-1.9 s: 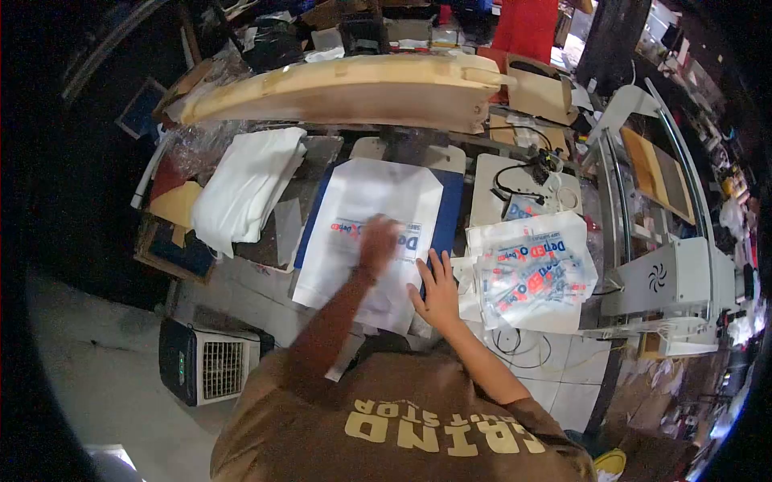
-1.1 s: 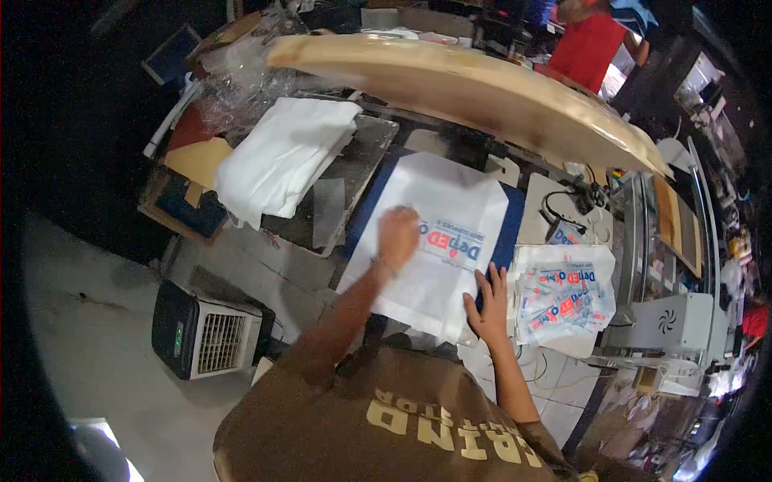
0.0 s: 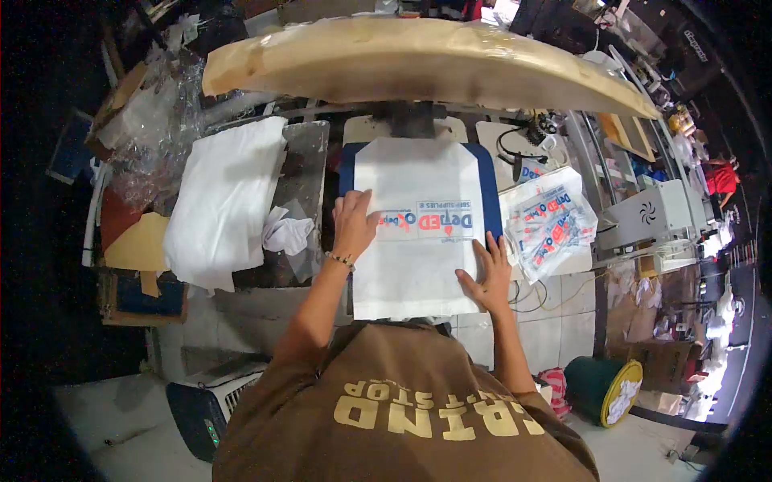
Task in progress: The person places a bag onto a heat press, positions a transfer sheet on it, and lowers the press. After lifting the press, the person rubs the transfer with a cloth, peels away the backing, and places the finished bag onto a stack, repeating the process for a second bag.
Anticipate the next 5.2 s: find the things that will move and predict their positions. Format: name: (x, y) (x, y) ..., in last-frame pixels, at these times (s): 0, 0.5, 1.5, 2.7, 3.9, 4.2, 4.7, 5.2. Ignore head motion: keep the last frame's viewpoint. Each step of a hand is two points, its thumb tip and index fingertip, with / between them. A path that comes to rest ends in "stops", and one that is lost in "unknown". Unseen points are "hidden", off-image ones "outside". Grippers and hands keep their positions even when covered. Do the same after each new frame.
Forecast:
left hand: (376, 210)/(373, 190) (375, 207)/(376, 200) (462, 244)/(461, 231) (412, 178)/(408, 177) (380, 208)/(374, 188) (381, 207)/(375, 196) (397, 232)/(401, 227) (384, 217)/(380, 197)

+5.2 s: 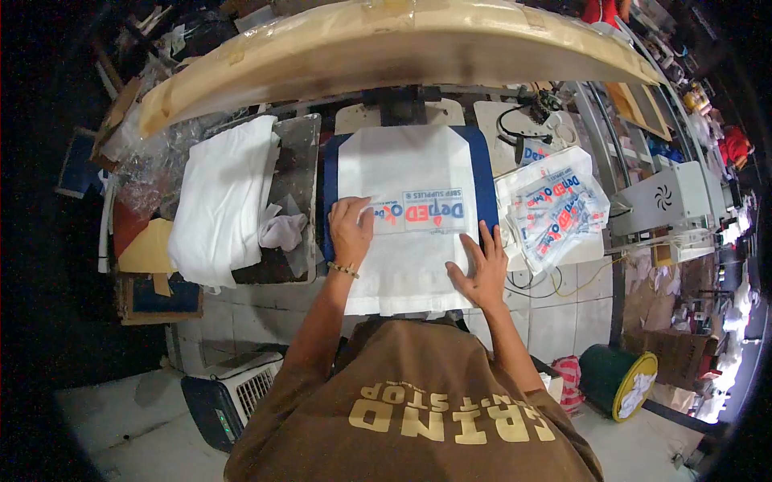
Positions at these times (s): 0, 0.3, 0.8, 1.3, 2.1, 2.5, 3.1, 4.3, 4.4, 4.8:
small crumpled white cloth: (282, 229) (282, 229) (282, 229) (283, 219) (283, 230) (283, 230) (281, 222) (344, 222) (328, 220) (332, 223)
left hand: (370, 211)/(363, 191) (383, 201)/(384, 183) (391, 200)/(392, 193) (295, 215)/(288, 204) (397, 201)/(397, 196) (395, 198)/(396, 197) (296, 222)/(288, 206) (405, 205)/(404, 204) (390, 208)/(389, 203) (382, 206)/(382, 205)
right hand: (451, 262)/(465, 234) (451, 263)/(464, 234) (452, 263)/(466, 234) (462, 241)/(475, 217) (459, 206)/(459, 182) (459, 213)/(456, 202) (455, 217)/(460, 184) (441, 222)/(446, 211) stops

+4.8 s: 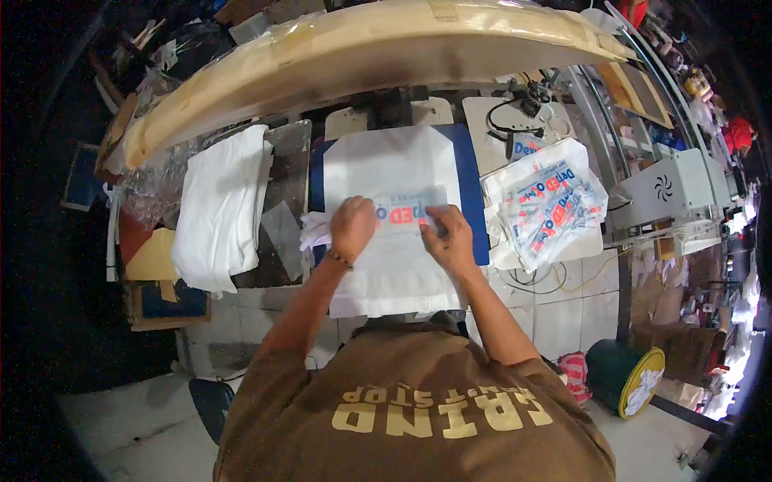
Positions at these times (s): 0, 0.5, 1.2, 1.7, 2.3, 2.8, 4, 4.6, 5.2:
small crumpled white cloth: (317, 229) (309, 232) (323, 237) (304, 240) (296, 247) (300, 249) (286, 228) (280, 231) (314, 222)
left hand: (369, 209)/(369, 208) (367, 209)/(367, 209) (373, 207)/(370, 212) (352, 206)/(351, 211) (345, 219)/(344, 220) (372, 218)/(370, 226) (267, 213)/(263, 206) (286, 228)/(279, 213) (362, 222)/(363, 217)
right hand: (426, 224)/(431, 208) (424, 227)/(430, 207) (428, 225)/(433, 205) (427, 226)/(431, 206) (426, 225)/(430, 206) (427, 226)/(431, 207) (428, 224)/(424, 209) (423, 227)/(434, 203) (380, 245)/(385, 221)

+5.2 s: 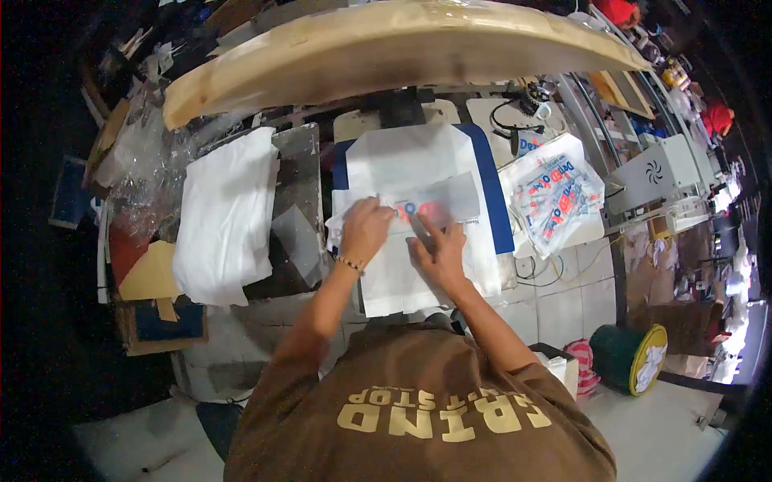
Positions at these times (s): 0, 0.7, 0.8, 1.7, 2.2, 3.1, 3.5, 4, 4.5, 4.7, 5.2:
white tote bag with printed logo: (420, 218) (420, 218) (420, 218) (420, 218) (420, 218) (420, 218) (420, 218) (486, 261) (583, 404) (539, 408) (534, 403)
small crumpled white cloth: (339, 221) (339, 219) (341, 224) (327, 249) (299, 233) (297, 240) stops
translucent transfer backing sheet: (432, 205) (431, 204) (432, 204) (430, 207) (390, 227) hidden hidden hidden hidden hidden hidden
left hand: (392, 217)/(393, 212) (390, 213)/(389, 211) (390, 213)/(389, 213) (318, 208)/(318, 205) (306, 231)/(294, 217) (372, 238)/(365, 224) (366, 266)/(348, 242) (396, 286)/(387, 251) (566, 376)/(572, 367) (507, 380)/(509, 375) (463, 340)/(466, 334)
right hand: (414, 239)/(419, 214) (408, 241)/(409, 219) (409, 238)/(409, 217) (409, 241)/(410, 215) (370, 277)/(370, 243) (536, 282)/(550, 272) (523, 283)/(521, 286) (521, 299)/(533, 286) (546, 428)/(550, 428) (504, 401)/(508, 405) (513, 389)/(511, 394)

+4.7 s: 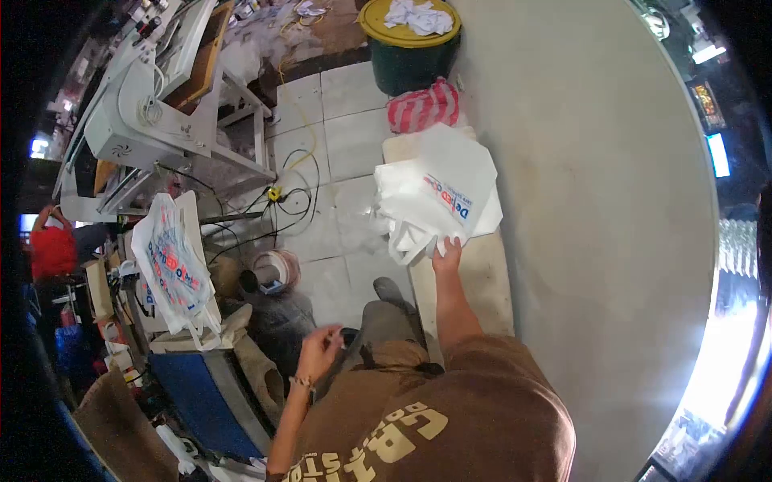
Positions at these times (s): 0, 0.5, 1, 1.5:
left hand: (336, 335)/(335, 325) (307, 365)/(304, 358) (316, 380)/(311, 374) (301, 408)/(301, 407)
right hand: (434, 241)/(444, 230) (418, 232)/(429, 227) (416, 223)/(412, 220) (398, 244)/(416, 242)

